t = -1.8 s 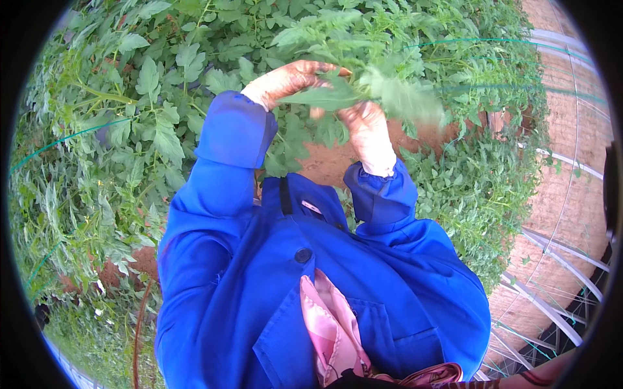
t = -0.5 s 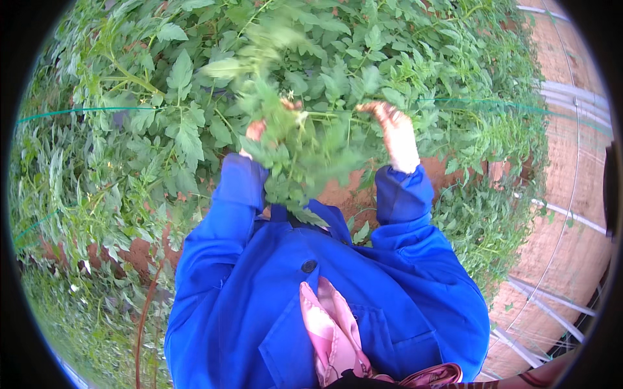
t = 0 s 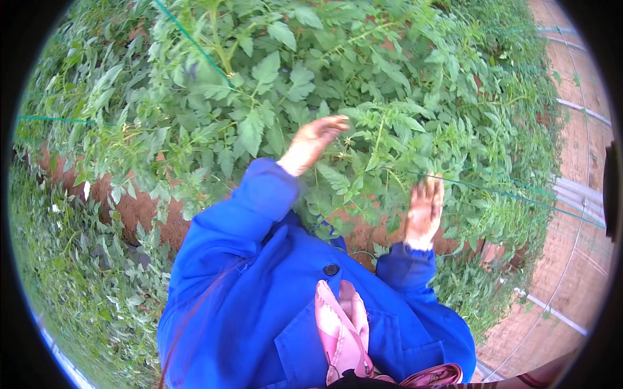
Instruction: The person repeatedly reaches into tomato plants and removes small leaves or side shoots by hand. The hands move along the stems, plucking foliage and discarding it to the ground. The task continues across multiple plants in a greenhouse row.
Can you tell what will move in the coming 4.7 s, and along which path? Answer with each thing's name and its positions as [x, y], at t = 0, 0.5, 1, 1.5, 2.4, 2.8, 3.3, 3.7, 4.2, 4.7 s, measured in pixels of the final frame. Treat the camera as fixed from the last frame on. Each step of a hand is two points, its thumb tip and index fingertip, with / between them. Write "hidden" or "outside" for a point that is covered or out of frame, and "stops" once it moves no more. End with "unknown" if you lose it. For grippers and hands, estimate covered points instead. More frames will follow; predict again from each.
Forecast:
tomato plant stem: [220, 53] [220, 53] [253, 56] [275, 72] [239, 65] [267, 60] [248, 63] [218, 85] [295, 93] [319, 92]
green support string: [193, 41] [193, 41] [355, 56] [305, 191] [345, 63] [345, 63] [345, 63] [293, 128] [315, 115] [395, 96]
left hand: [339, 135]/[346, 121] [263, 136]/[265, 126] [233, 111]/[240, 111] [272, 80]/[279, 76] [264, 130]/[265, 109] [276, 129]/[276, 107] [266, 124]/[246, 100] [251, 131]/[233, 113] [266, 121]/[265, 104] [328, 113]/[329, 93]
right hand: [439, 199]/[439, 176] [218, 86]/[217, 54] [312, 63]/[304, 71] [233, 143]/[233, 135] [253, 118]/[254, 103] [295, 119]/[317, 104] [266, 106]/[266, 96] [270, 131]/[274, 125] [322, 155]/[325, 153] [305, 123]/[362, 92]

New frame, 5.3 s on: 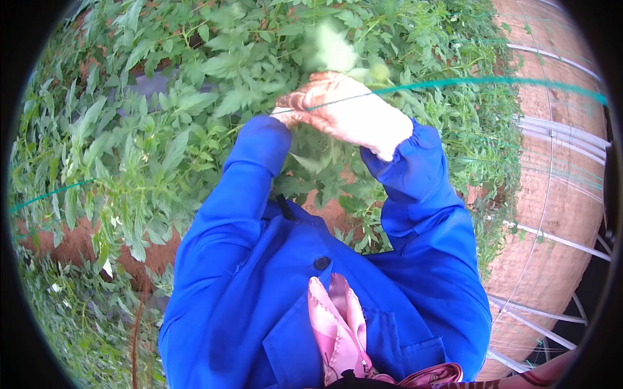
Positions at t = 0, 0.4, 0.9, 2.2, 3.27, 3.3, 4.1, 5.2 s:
tomato plant stem: [346, 78] [260, 164] [275, 129] hidden hidden hidden hidden hidden
green support string: [409, 88] [404, 61] [423, 80] hidden hidden hidden hidden hidden
tomato plant stem: hidden [129, 166] [129, 166] [129, 166] [440, 162] [440, 162] [442, 154] [445, 143]
green support string: [51, 194] [51, 194] [51, 194] [51, 194] [451, 126] [452, 126] [482, 145] [478, 170]
left hand: [316, 106]/[316, 99] [278, 128]/[290, 122] [271, 113]/[277, 100] [226, 185]/[208, 172] [406, 171]/[406, 164] [406, 172]/[406, 165] [409, 162]/[412, 159] [437, 154]/[431, 149]
right hand: [300, 114]/[293, 103] [327, 83]/[321, 82] [316, 112]/[315, 109] [380, 235]/[375, 227] [446, 154]/[446, 143] [445, 150]/[442, 141] [446, 138]/[440, 136] [436, 161]/[433, 160]

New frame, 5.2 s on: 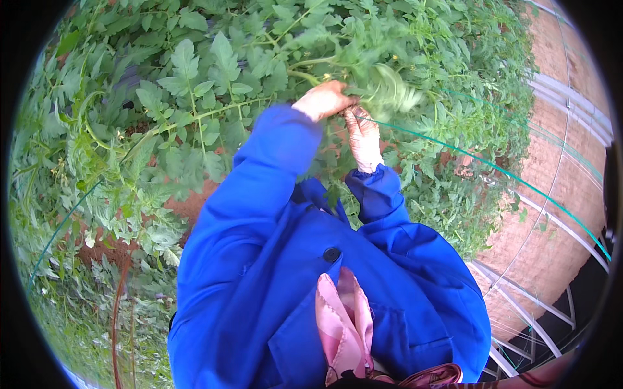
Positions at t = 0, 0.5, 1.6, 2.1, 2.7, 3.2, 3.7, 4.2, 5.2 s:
tomato plant stem: [346, 78] [317, 80] [501, 136] hidden hidden hidden hidden hidden hidden
green support string: [438, 143] [415, 65] [415, 65] hidden hidden hidden hidden hidden hidden
tomato plant stem: [107, 146] [107, 146] [420, 106] [417, 93] [399, 121] [418, 85] [423, 71] [428, 93] [428, 93]
green support string: [63, 222] [63, 222] [531, 143] [527, 159] [496, 86] [507, 162] [475, 156] [532, 140] [532, 140]
left hand: [353, 101]/[348, 92] [304, 97]/[292, 79] [411, 122]/[415, 116] [425, 106]/[423, 96] [402, 146]/[410, 141] [405, 70]/[408, 64] [416, 68]/[415, 64] [397, 124]/[400, 109] [327, 79]/[333, 82]
right hand: [346, 115]/[342, 113] [367, 142]/[365, 126] [471, 110]/[461, 107] [453, 130]/[447, 122] [461, 79]/[453, 74] [442, 129]/[435, 129] [436, 122]/[427, 119] [472, 139]/[469, 127] [427, 182]/[419, 176]

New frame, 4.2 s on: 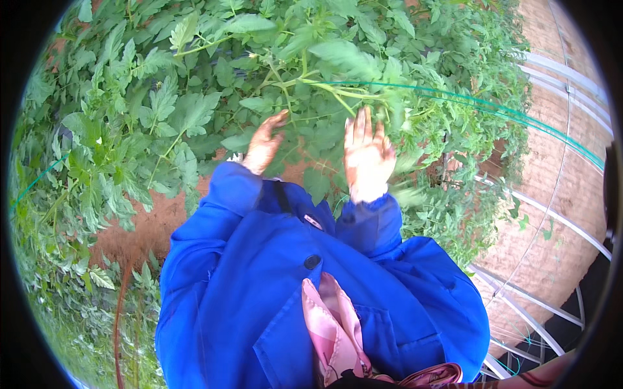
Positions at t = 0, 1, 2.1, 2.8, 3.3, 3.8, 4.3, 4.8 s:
tomato plant stem: [92, 156] hidden [400, 110] [402, 77] [429, 68] [418, 85] [415, 108] [440, 107]
green support string: [39, 179] [39, 179] [39, 179] [484, 111] [457, 76] [447, 59] [458, 55] [460, 49]
left hand: [284, 136]/[285, 115] [238, 94]/[247, 95] [373, 118]/[365, 106] [373, 78]/[378, 80] [408, 68]/[402, 61] [413, 115]/[417, 107] [409, 108]/[403, 96] [420, 88]/[424, 74]
right hand: [389, 139]/[387, 120] [340, 209]/[334, 200] [471, 125]/[477, 102] [420, 101]/[425, 94] [389, 109]/[384, 104] [445, 137]/[439, 124] [458, 104]/[449, 89] [445, 88]/[443, 82]

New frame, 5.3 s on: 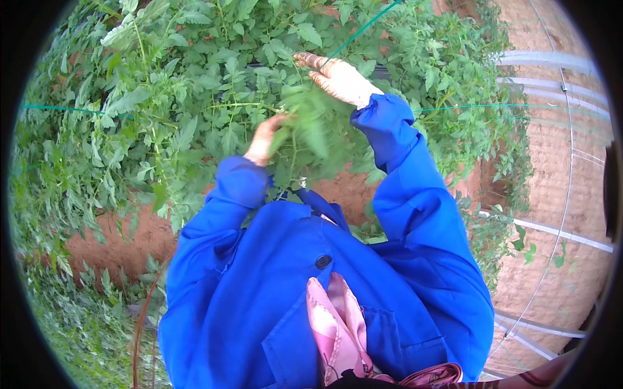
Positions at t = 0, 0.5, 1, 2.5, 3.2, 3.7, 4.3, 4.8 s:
tomato plant stem: [297, 115] [415, 129] hidden hidden hidden hidden hidden hidden
green support string: [360, 32] [478, 112] hidden hidden hidden hidden hidden hidden
tomato plant stem: [146, 112] [146, 112] [146, 112] [437, 144] [402, 118] [422, 104] [431, 111] [415, 99]
green support string: [63, 109] [63, 109] [63, 109] [423, 88] [467, 109] [460, 113] [460, 90] [464, 128]
left hand: [289, 130]/[292, 119] [221, 106]/[234, 94] [374, 181]/[374, 170] [401, 164]/[404, 157] [368, 119]/[366, 114] [387, 115]/[386, 104] [391, 111]/[390, 110] [388, 104]/[387, 101]
right hand: [310, 74]/[300, 58] [317, 99]/[309, 68] [463, 136]/[457, 123] [407, 112]/[405, 105] [415, 120]/[413, 123] [405, 133]/[404, 131] [448, 123]/[438, 121] [407, 134]/[403, 127]

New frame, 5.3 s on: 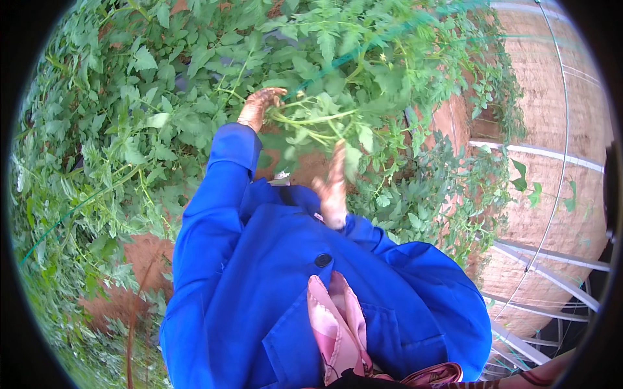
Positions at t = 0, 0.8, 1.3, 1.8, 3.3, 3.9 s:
tomato plant stem: [297, 120] [295, 99] [280, 124] [394, 106] hidden hidden
green support string: [350, 56] outside [326, 5] hidden hidden hidden
tomato plant stem: [127, 175] [127, 175] [127, 175] [127, 175] [380, 35] [387, 35]
left hand: [271, 94]/[279, 90] [281, 97]/[283, 86] [249, 139]/[249, 118] [187, 196]/[185, 186] [375, 84]/[368, 83] [374, 113]/[366, 103]
right hand: [313, 180]/[336, 146] [268, 65]/[266, 47] [295, 59]/[305, 64] [464, 84]/[453, 73] [440, 31]/[423, 23] [434, 32]/[419, 26]

